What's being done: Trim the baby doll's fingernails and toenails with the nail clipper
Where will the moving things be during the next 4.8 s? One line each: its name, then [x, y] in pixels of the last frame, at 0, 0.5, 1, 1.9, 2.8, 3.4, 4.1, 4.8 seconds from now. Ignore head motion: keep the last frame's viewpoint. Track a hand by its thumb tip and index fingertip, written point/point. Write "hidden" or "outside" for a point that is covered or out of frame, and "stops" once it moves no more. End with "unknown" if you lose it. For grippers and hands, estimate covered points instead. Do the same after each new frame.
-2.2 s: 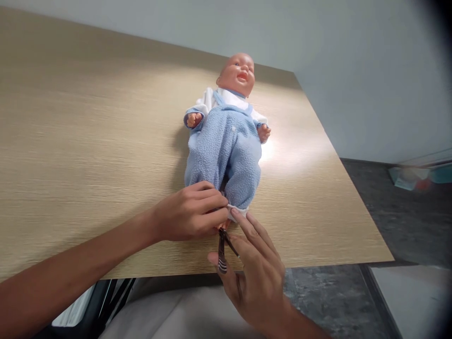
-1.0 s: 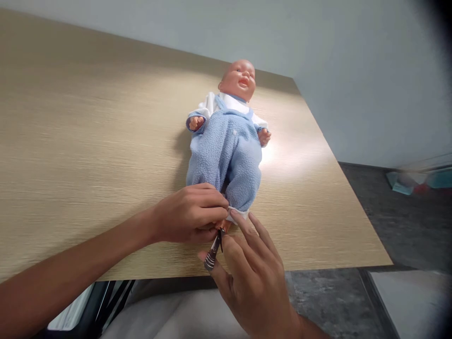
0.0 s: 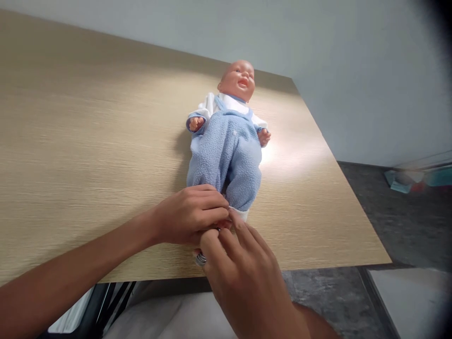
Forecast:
metal nail clipper: [201, 258] [221, 254] [215, 254] [211, 244] [214, 233] [218, 245] [229, 242] [222, 240]
right hand: [217, 244]/[209, 246] [215, 260]/[219, 245] [216, 257]/[215, 249] [215, 246]/[208, 243] [216, 245]/[205, 237] [225, 243]/[217, 229] [221, 244]/[226, 225] [219, 240]/[221, 223]

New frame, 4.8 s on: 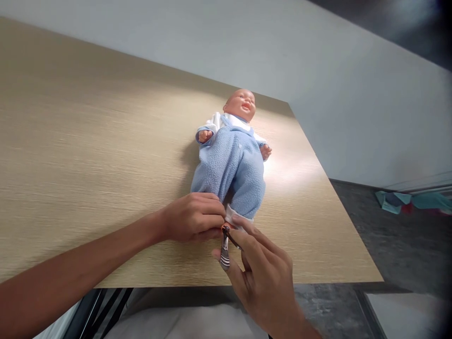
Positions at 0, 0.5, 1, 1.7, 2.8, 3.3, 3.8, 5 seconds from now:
metal nail clipper: [226, 248] [222, 245] [216, 241] [229, 243] [224, 246] [224, 245] [221, 246] [219, 247]
left hand: [228, 231]/[223, 230] [227, 231]/[221, 231] [224, 223]/[218, 230] [229, 228]/[218, 229] [214, 225]/[224, 206] stops
right hand: [223, 247]/[225, 232] [221, 241]/[221, 236] [223, 240]/[218, 238] [230, 246]/[233, 230] [218, 252]/[224, 239] [216, 253]/[224, 241] [210, 251]/[222, 241] [209, 249]/[218, 241]

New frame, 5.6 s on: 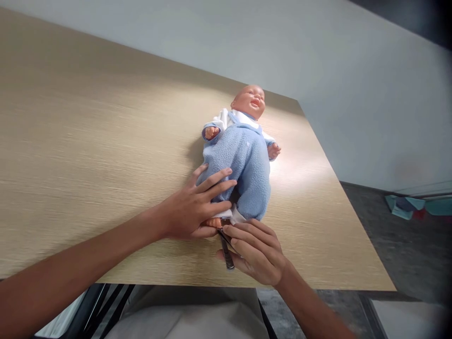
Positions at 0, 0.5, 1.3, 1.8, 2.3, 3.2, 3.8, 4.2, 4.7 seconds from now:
metal nail clipper: [227, 250] [226, 249] [220, 242] [216, 243] [216, 240] [212, 241] [210, 243] [229, 246] [240, 249]
left hand: [220, 224]/[228, 208] [220, 223]/[228, 209] [220, 223]/[230, 208] [219, 220]/[228, 209] [220, 215]/[227, 208] [221, 215]/[223, 209] [221, 218]/[221, 209] [220, 219]/[220, 204] [232, 214]/[237, 192]
right hand: [221, 251]/[228, 245] [228, 241]/[231, 252] [221, 245]/[216, 254] [219, 245]/[209, 252] [219, 247]/[211, 254] [212, 246]/[209, 254] [212, 243]/[200, 251] [224, 243]/[227, 246] [245, 244]/[239, 236]

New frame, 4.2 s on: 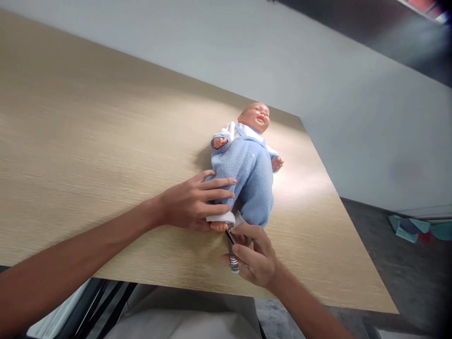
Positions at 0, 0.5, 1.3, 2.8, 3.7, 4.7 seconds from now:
metal nail clipper: [232, 251] [244, 253] [231, 238] [225, 242] [228, 238] [223, 242]
left hand: [225, 225]/[226, 210] [237, 220]/[243, 200] [233, 215]/[242, 200] stops
right hand: [228, 248]/[230, 252] [249, 249]/[244, 241] [232, 238]/[232, 250] [224, 243]/[222, 248] [229, 236]/[227, 248] [223, 237]/[220, 247]

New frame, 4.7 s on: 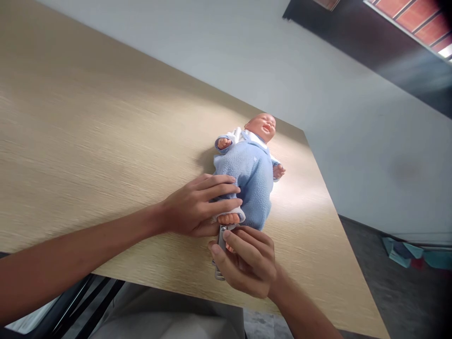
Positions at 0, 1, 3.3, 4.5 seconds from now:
metal nail clipper: [220, 248] [222, 244] [256, 150] [264, 147]
baby doll in blue overalls: [246, 170] [246, 170] [270, 164] [266, 153]
right hand: [221, 242]/[217, 252] [225, 248]/[216, 249] [253, 151]/[249, 140] [255, 154]/[262, 133]

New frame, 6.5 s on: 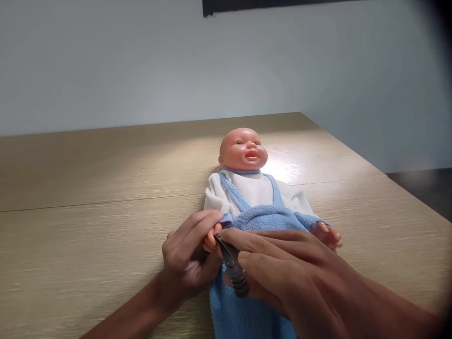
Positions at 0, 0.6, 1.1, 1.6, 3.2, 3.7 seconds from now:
metal nail clipper: hidden [233, 266] [240, 266] [237, 271] hidden [225, 276]
baby doll in blue overalls: [256, 228] [256, 230] [254, 229] [251, 230] [248, 233] [246, 234]

